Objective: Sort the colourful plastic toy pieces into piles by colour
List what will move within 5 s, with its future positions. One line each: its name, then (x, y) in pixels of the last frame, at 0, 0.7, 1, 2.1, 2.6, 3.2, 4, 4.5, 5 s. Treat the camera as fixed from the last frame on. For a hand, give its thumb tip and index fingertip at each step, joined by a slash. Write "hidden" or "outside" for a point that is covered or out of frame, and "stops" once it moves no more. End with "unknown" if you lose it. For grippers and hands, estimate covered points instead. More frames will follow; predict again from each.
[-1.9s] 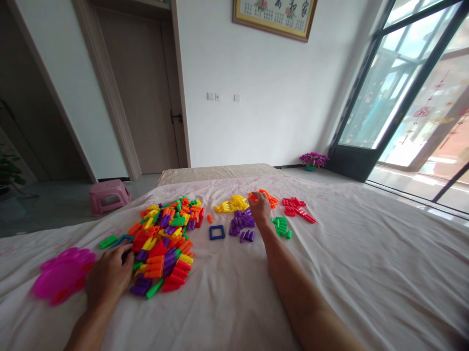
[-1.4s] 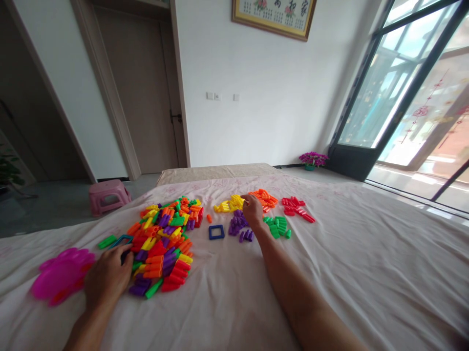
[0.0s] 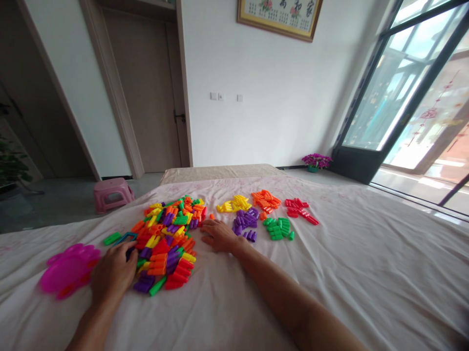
orange tube block: hidden hidden hidden (201, 219) (202, 225) (200, 227) (200, 227) (200, 230) (205, 256)
right hand: (203, 240)/(199, 233) (204, 239)/(199, 233) (204, 238)/(200, 233) (205, 236)/(201, 230) (209, 231)/(204, 222) (204, 235)/(203, 229) (207, 234)/(202, 230) (207, 234)/(201, 230) (210, 229)/(206, 229)

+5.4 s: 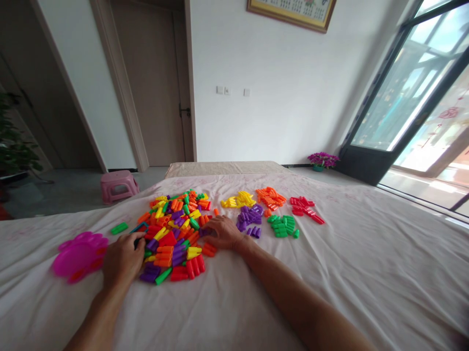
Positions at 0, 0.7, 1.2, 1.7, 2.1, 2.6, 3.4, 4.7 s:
orange tube block: (209, 251) (226, 211) (266, 201) (268, 201) (263, 195) hidden hidden hidden
right hand: (204, 239)/(204, 232) (223, 214)/(223, 217) (268, 202)/(268, 197) (269, 205)/(270, 198) (266, 197)/(262, 192) (210, 226)/(202, 214) (209, 225)/(207, 223) (208, 230)/(205, 218)

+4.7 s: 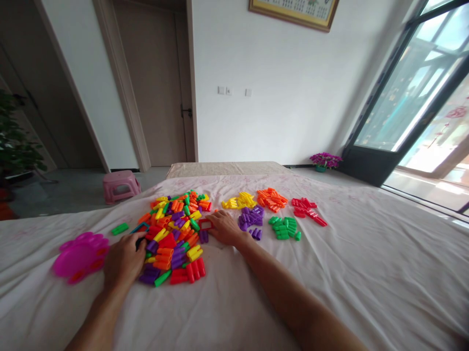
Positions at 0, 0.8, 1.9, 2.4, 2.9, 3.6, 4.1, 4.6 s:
dark blue square frame: hidden (221, 231) (217, 230) (156, 235) (110, 253) hidden hidden (111, 251)
red square frame: (206, 224) (219, 224) (216, 226) (156, 231) (109, 249) hidden hidden (113, 247)
red tube block: (196, 270) (196, 270) (196, 270) (196, 270) (192, 274) (261, 195) (280, 193) (300, 202)
left hand: (143, 239)/(144, 234) (146, 235)/(148, 226) (195, 250)/(202, 240) (166, 228)/(166, 221) (110, 247)/(102, 243) unknown
right hand: (208, 231)/(205, 220) (223, 235)/(222, 224) (222, 234)/(219, 225) (193, 250)/(191, 231) (193, 284)/(192, 265) (260, 198)/(261, 199) (279, 195)/(280, 196) (298, 204)/(300, 199)

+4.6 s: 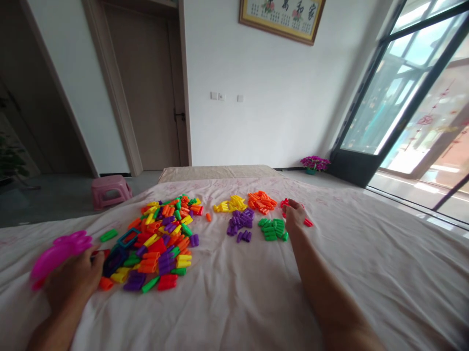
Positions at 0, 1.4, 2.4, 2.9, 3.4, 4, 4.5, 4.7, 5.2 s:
yellow tube block: (184, 260) (235, 202) (235, 201) hidden hidden hidden hidden hidden hidden
purple tube block: (194, 240) (194, 240) (194, 240) (194, 239) (211, 223) (221, 219) stops
orange tube block: hidden (183, 257) (183, 257) (183, 257) (183, 257) (183, 257) (183, 260) (183, 261) (235, 205)
right hand: (284, 205)/(286, 201) (236, 207)/(238, 200) (234, 215)/(234, 216) (195, 245)/(195, 234) (210, 230)/(213, 223) (218, 229)/(216, 226) (184, 268)/(183, 258) (187, 267)/(186, 258) (235, 206)/(237, 205)

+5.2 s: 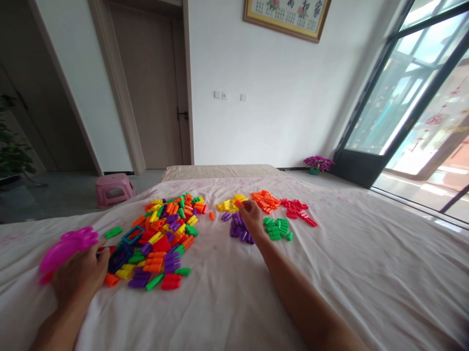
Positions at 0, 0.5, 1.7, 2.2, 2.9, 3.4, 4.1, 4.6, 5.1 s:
orange tube block: (239, 204) (254, 199) hidden hidden hidden hidden hidden hidden hidden
orange tube block: (188, 243) (188, 243) (192, 248) (197, 245) (198, 246) (214, 222) (263, 201) hidden hidden
left hand: (108, 246)/(102, 244) (108, 247)/(102, 245) (108, 247)/(103, 243) (109, 247)/(106, 242) (180, 252)/(182, 241) (177, 251)/(179, 241) (139, 242)/(145, 237) (143, 242)/(146, 237) (159, 249)/(158, 237)
right hand: (240, 205)/(242, 204) (247, 208)/(246, 203) (190, 255)/(189, 248) (197, 244)/(196, 247) (197, 244)/(194, 246) (217, 221)/(213, 221) (259, 201)/(262, 198) (223, 220)/(218, 216) (200, 250)/(190, 243)

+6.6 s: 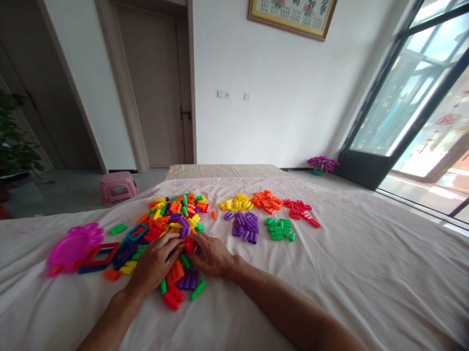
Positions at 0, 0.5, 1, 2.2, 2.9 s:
red tube block: (189, 245) (194, 239) (198, 238) (238, 204) (299, 206)
right hand: (192, 257)/(187, 239) (197, 252)/(194, 234) (202, 251)/(196, 234) (238, 211)/(237, 206) (298, 208)/(304, 203)

